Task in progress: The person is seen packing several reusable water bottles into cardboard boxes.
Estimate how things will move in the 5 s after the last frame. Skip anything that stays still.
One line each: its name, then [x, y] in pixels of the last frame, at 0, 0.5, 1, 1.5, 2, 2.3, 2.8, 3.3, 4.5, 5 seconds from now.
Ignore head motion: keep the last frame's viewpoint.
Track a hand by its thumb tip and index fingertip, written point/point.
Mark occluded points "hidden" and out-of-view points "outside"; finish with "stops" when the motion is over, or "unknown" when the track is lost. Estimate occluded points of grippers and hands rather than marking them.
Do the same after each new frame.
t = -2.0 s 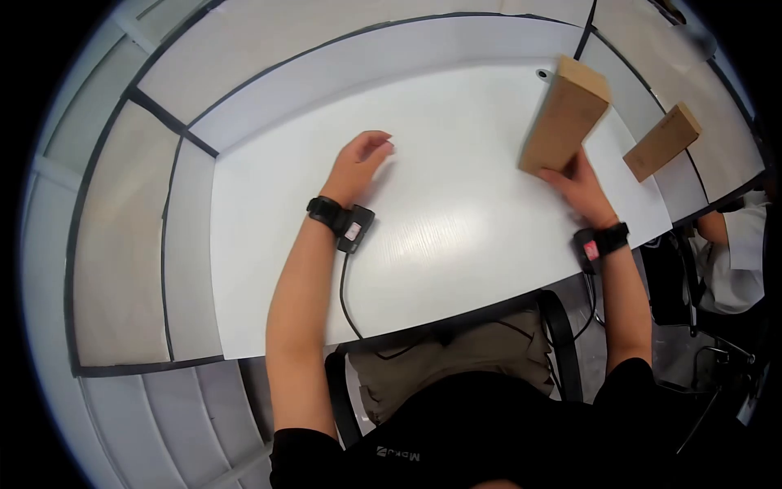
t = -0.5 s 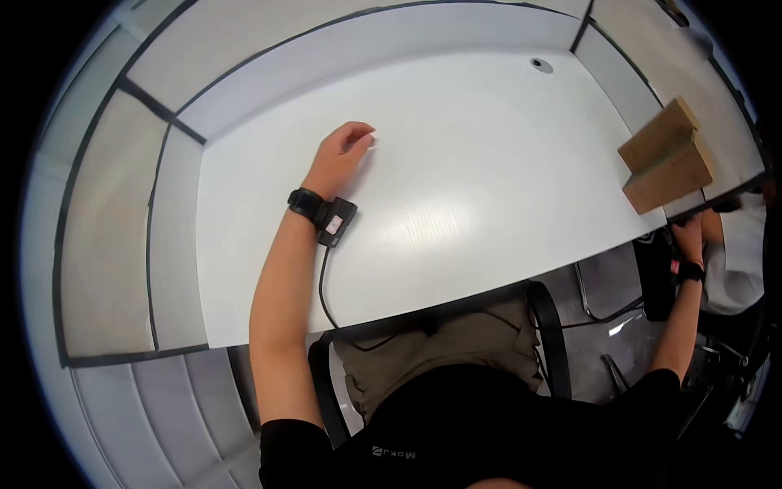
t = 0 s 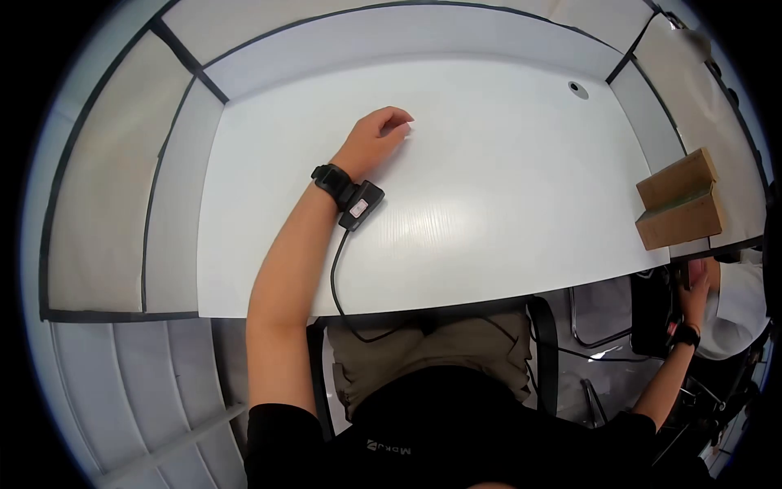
brown and green cardboard box: hidden hidden [697, 295] [376, 93] [363, 115] [384, 112] [388, 120] [376, 115] [372, 117] [377, 92]
pink water bottle: hidden hidden hidden [421, 99] [397, 135] [435, 111] [510, 71] stops
left hand: [404, 127]/[407, 121] [405, 129]/[408, 122] [414, 131]/[417, 125] [445, 135]/[409, 97] [344, 85]/[395, 84] [368, 91]/[413, 107] [358, 88]/[408, 98] [338, 88]/[389, 91] [329, 88]/[375, 88] [361, 85]/[382, 90]
right hand: [683, 274]/[705, 255] [682, 271]/[694, 255] [669, 320]/[688, 301] [437, 145]/[444, 72] [391, 121]/[388, 108] [447, 92]/[410, 109] [494, 75]/[530, 54] [450, 107]/[447, 110] [420, 145]/[411, 122] [424, 136]/[422, 139]

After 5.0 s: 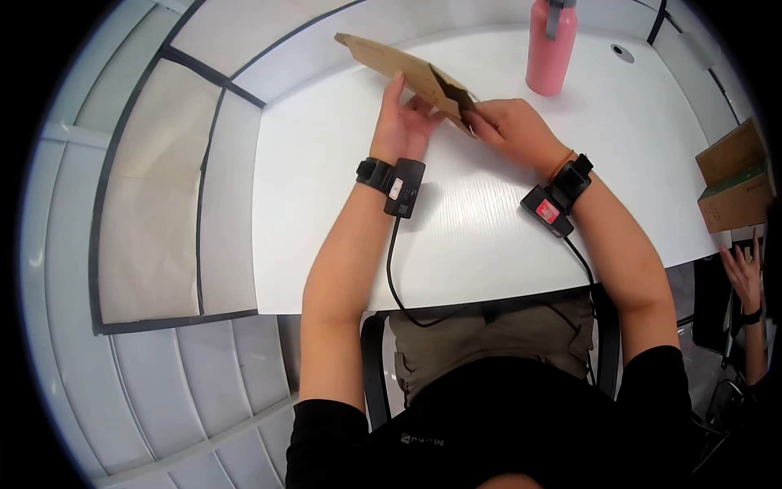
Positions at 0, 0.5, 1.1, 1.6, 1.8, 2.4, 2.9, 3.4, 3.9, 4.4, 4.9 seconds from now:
brown and green cardboard box: [413, 76] [433, 86] [442, 83] [439, 68] [437, 63] [429, 56] [440, 62] [439, 62] [434, 62] [428, 62] [447, 60]
left hand: [394, 71]/[419, 73] [415, 81]/[420, 73] [423, 80]/[406, 73] [467, 114]/[405, 60] [449, 103]/[397, 58] [432, 108]/[416, 59] [453, 108]/[428, 66] [452, 100]/[432, 60] [452, 123]/[442, 62] [459, 111]/[433, 59] [445, 107]/[434, 65]
right hand: [470, 117]/[469, 120] [475, 122]/[460, 100] [482, 107]/[470, 65] [481, 95]/[474, 65] [482, 87]/[474, 73] [473, 109]/[469, 61] [488, 84]/[471, 88] [492, 78]/[480, 87] [491, 80]/[481, 91] [487, 84]/[478, 105] [485, 76]/[475, 57]

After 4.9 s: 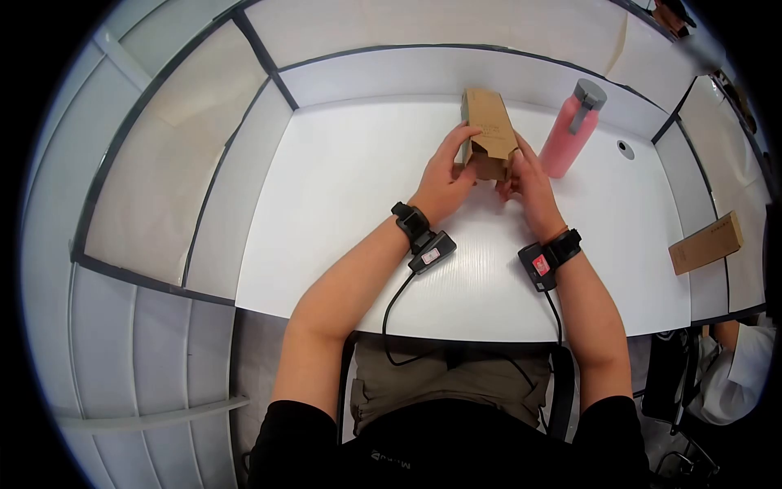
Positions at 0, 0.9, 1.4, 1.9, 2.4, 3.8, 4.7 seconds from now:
left hand: [473, 167]/[476, 129] [477, 166]/[486, 135] [484, 175]/[491, 137] [481, 177]/[491, 137] [483, 175]/[480, 127] [479, 178]/[466, 126] [489, 165]/[471, 129]
right hand: [515, 151]/[509, 132] [500, 162]/[512, 133] [497, 165]/[501, 145] [504, 161]/[499, 146] [521, 147]/[496, 154] [513, 148]/[495, 151] [515, 147]/[492, 157]

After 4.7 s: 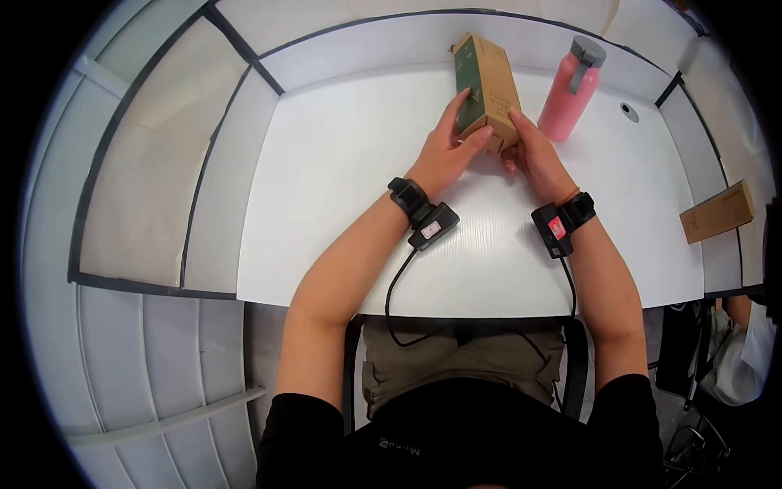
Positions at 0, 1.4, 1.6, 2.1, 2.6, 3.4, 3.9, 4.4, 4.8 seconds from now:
brown and green cardboard box: [485, 93] [484, 73] [479, 68] [474, 69] [485, 82] [506, 97] [530, 68] [537, 101] [541, 109]
pink water bottle: [571, 89] [573, 92] [575, 94] [590, 104] [634, 68] [596, 62] [560, 43] [561, 59] [561, 54]
left hand: [487, 130]/[465, 94] [474, 130]/[435, 82] [472, 129]/[432, 79] [473, 130]/[433, 85] [478, 138]/[442, 89] [488, 151]/[467, 98] [565, 81]/[522, 8] [545, 89]/[539, 19] [547, 80]/[533, 23]
right hand: [513, 109]/[489, 122] [580, 74]/[607, 46] [582, 78]/[593, 38] [602, 90]/[608, 59] [721, 94]/[704, 55] [639, 52]/[641, 18] [567, 52]/[577, 20] [583, 76]/[564, 9] [581, 75]/[561, 12]

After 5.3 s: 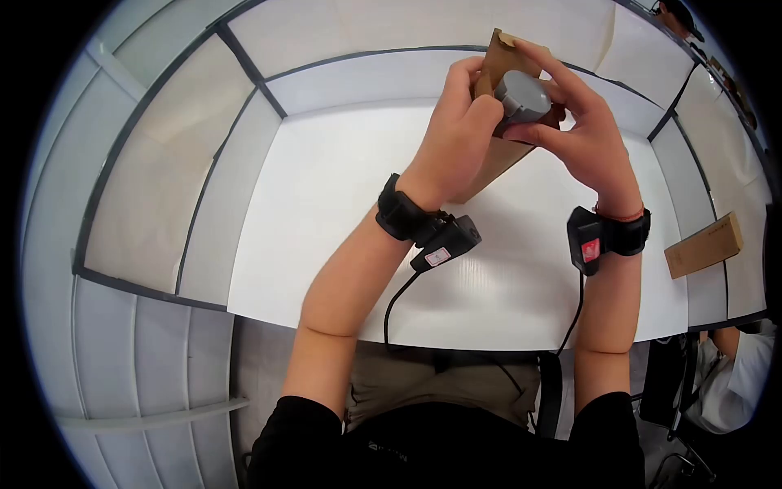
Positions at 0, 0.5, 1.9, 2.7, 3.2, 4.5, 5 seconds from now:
brown and green cardboard box: [496, 149] [492, 148] [484, 148] [483, 145] [480, 136] [699, 287] [705, 292]
pink water bottle: [518, 100] [502, 118] hidden hidden hidden hidden hidden
left hand: [497, 101]/[494, 67] [488, 110]/[490, 61] [476, 94]/[485, 84] [468, 93]/[482, 84] [486, 109]/[469, 71] [459, 210]/[462, 190] [458, 208]/[462, 190]
right hand: [519, 131]/[515, 52] [517, 117]/[515, 60] [510, 114]/[486, 90] [508, 99]/[476, 89] [509, 94]/[484, 80] [667, 305]/[679, 291] [693, 334]/[705, 329]

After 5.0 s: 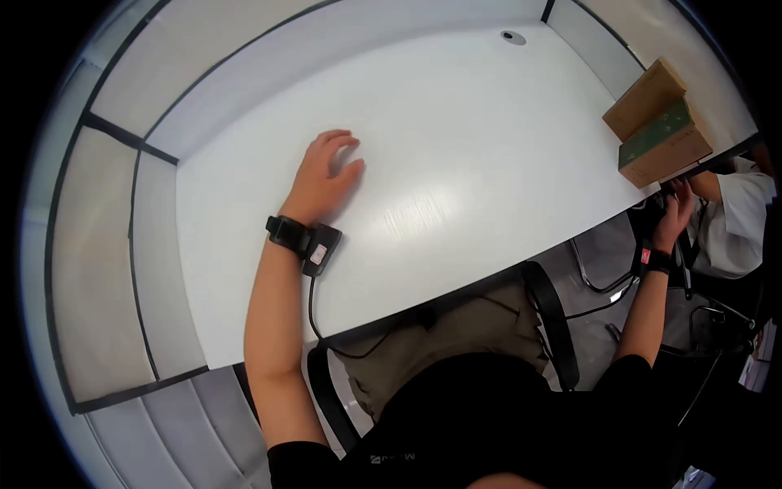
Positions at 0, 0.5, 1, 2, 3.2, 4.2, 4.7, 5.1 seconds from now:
brown and green cardboard box: hidden hidden hidden [706, 230] [289, 130] [275, 124] [293, 116] [322, 108]
light green water bottle: hidden hidden hidden hidden [365, 107] [440, 41] stops
left hand: [357, 164]/[354, 144] [357, 165]/[354, 147] [355, 163]/[354, 146] [351, 164]/[349, 148] [279, 143]/[312, 118] [283, 135]/[289, 124] [285, 125]/[309, 112] [330, 130]/[329, 115]
right hand: [669, 191]/[680, 183] [672, 180]/[679, 169] [683, 184]/[689, 168] [699, 248]/[698, 238] [347, 119]/[355, 107] [456, 64]/[486, 36] [418, 93]/[420, 83] [378, 124]/[372, 124]

